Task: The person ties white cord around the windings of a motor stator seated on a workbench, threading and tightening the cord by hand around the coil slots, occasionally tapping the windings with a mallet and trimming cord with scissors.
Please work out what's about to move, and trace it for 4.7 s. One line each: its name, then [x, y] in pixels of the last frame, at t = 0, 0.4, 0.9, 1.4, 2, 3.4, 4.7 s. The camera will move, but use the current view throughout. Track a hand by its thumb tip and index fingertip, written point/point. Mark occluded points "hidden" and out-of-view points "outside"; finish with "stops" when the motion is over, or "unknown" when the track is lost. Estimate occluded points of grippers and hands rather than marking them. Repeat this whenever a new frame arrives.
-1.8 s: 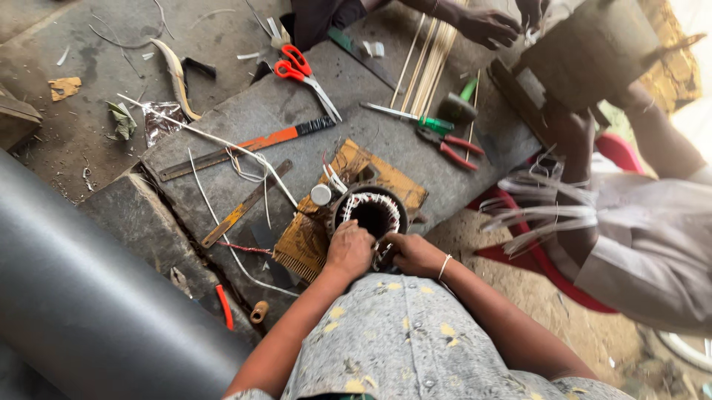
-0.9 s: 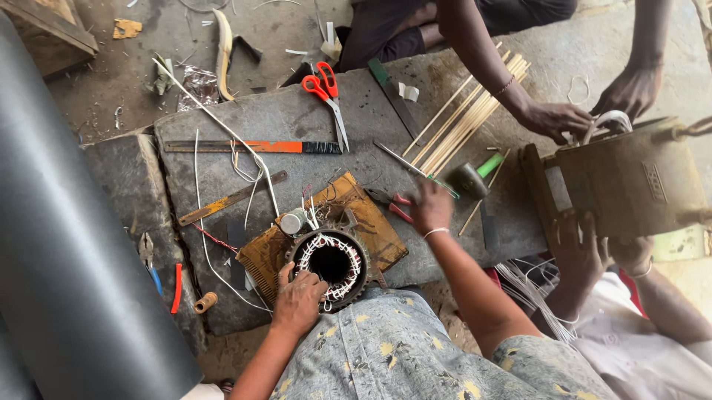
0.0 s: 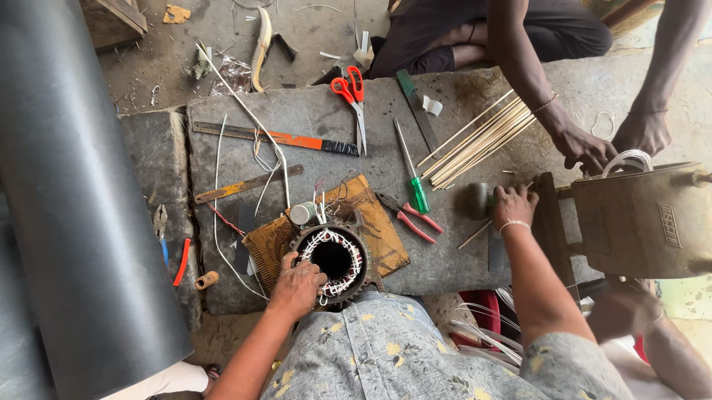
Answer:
mallet with green handle: [485, 200] [412, 242] stops
left hand: [318, 285]/[320, 287] [322, 286]/[320, 285] [326, 293]/[324, 281] [329, 292]/[325, 280] [333, 290]/[330, 281] [332, 289]/[327, 286] [338, 270]/[336, 272]
right hand: [499, 199]/[495, 186] [413, 253]/[422, 236] [365, 278]/[366, 275] [339, 280]/[352, 275] [343, 285]/[347, 277] [347, 277]/[354, 273] [341, 269]/[344, 265]

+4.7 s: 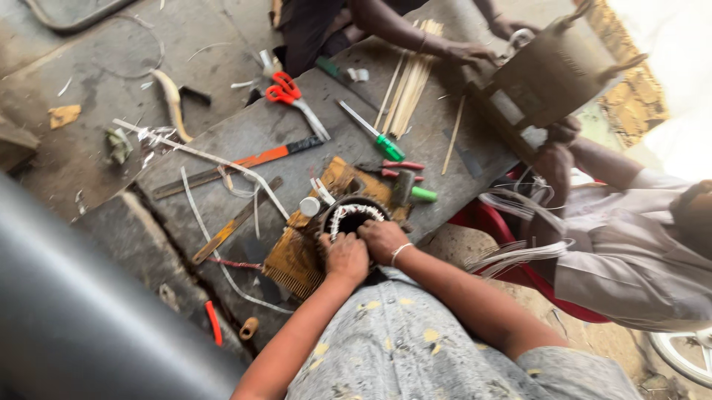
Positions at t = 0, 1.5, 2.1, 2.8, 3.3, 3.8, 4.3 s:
mallet with green handle: [408, 190] [408, 190] [405, 194] [388, 270] [381, 237] [366, 242] [366, 226]
white binding cord: hidden [369, 252] [361, 272] [361, 272] [370, 262] [371, 270] [370, 264]
left hand: [360, 246]/[359, 250] [360, 249]/[360, 249] [358, 249]/[360, 204] [371, 246]/[374, 203] [373, 274]/[373, 279] [374, 281]/[375, 282] [377, 276]/[379, 277]
right hand: [363, 242]/[363, 238] [364, 250]/[365, 232] [411, 203]/[411, 181] [392, 284]/[390, 264] [390, 253]/[395, 242] [374, 255]/[380, 249] [373, 245]/[380, 231]

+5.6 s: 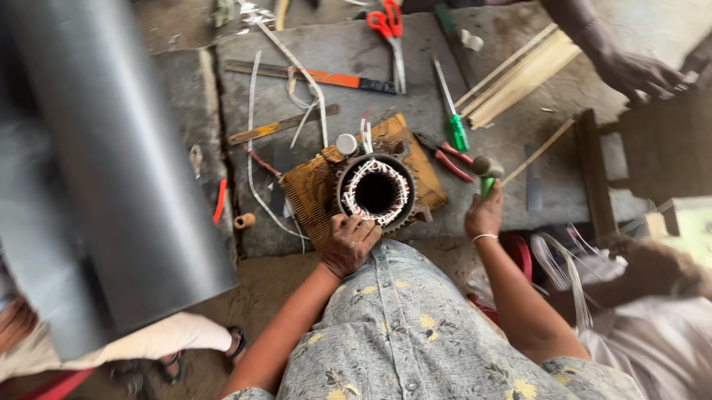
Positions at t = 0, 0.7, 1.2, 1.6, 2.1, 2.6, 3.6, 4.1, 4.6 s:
left hand: [372, 238]/[376, 228] [369, 219]/[371, 203] [376, 214]/[370, 217] [366, 219]/[369, 221] [376, 218]/[378, 220] [377, 216]/[374, 220] [377, 214]/[376, 217] [374, 216]/[368, 224] [377, 215]/[376, 220]
right hand: [473, 186]/[502, 164] [384, 231]/[382, 225] [388, 233]/[386, 229] [384, 242]/[380, 233] [391, 242]/[385, 232] [382, 210]/[386, 211] [389, 220]/[401, 218] [379, 201]/[392, 197] [385, 237]/[393, 231]

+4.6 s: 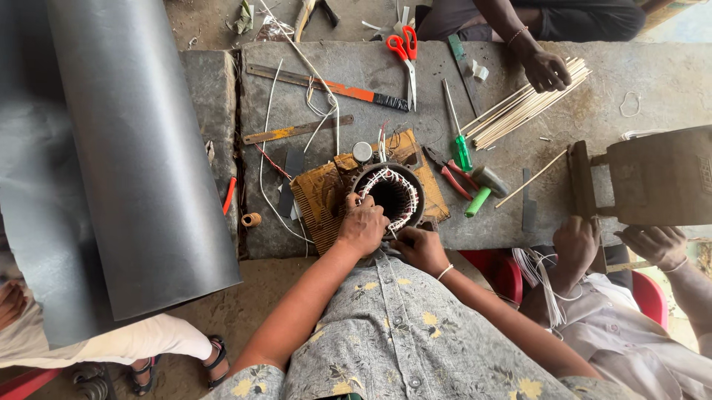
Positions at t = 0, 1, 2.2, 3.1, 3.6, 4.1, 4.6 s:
mallet with green handle: [486, 187] [486, 187] [486, 187] [484, 209] [415, 250] [404, 230] [412, 228]
white binding cord: [393, 231] [396, 235] [404, 222] [372, 232] stops
left hand: [383, 224]/[381, 228] [393, 229]/[382, 198] [391, 220]/[395, 222] [394, 216]/[409, 167] [397, 215]/[415, 168] [398, 213]/[415, 167] [403, 208]/[416, 164]
right hand: [389, 245]/[397, 241] [387, 223]/[391, 224] [403, 235]/[399, 231] [475, 221]/[469, 225] [407, 261]/[411, 251] [405, 244]/[412, 248] [405, 241]/[414, 245]

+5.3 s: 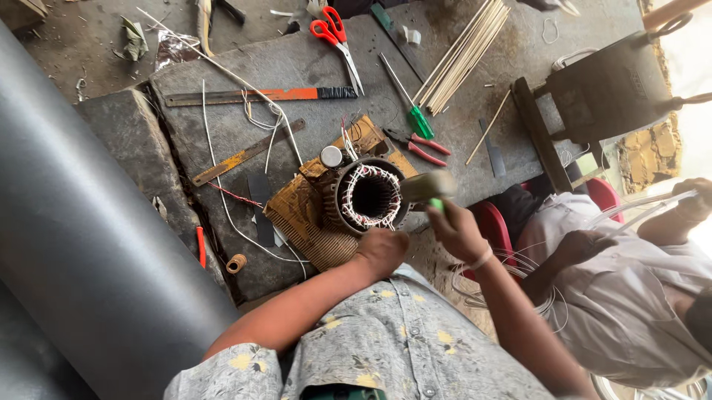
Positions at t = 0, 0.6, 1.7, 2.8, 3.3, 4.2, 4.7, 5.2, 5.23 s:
mallet with green handle: [429, 191] [391, 187] [418, 212] [457, 161] stops
white binding cord: [384, 226] [388, 229] [384, 229] [396, 231] [399, 215] [399, 226] [398, 230] [398, 222] [397, 223]
left hand: [398, 248]/[398, 250] [410, 252]/[409, 248] [410, 247]/[403, 246] [398, 242]/[396, 234] [377, 218]/[385, 213] [373, 209]/[371, 222] [385, 215]/[370, 216] stops
right hand: [431, 206]/[427, 208] [399, 197]/[406, 194] [416, 230]/[421, 224] [444, 163]/[456, 148] [385, 217]/[379, 209] [390, 203]/[391, 203] [381, 215]/[384, 209] [378, 204]/[379, 202] [379, 204]/[379, 202]

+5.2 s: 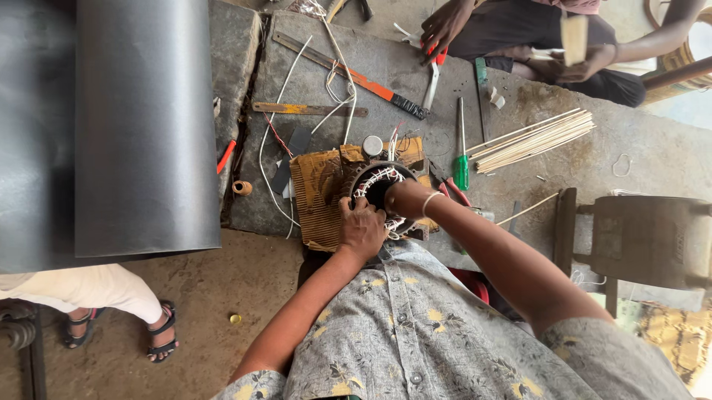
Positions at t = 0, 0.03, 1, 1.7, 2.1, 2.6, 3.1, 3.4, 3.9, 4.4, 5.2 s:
right hand: [387, 216]/[389, 217] [387, 216]/[389, 216] [376, 204]/[379, 206] [379, 202]/[383, 199] [387, 219]/[397, 220] [394, 247]/[400, 245] [410, 242]/[408, 235] [406, 217]/[406, 213] [392, 219]/[402, 216] [404, 224]/[407, 220] [389, 204]/[389, 194]

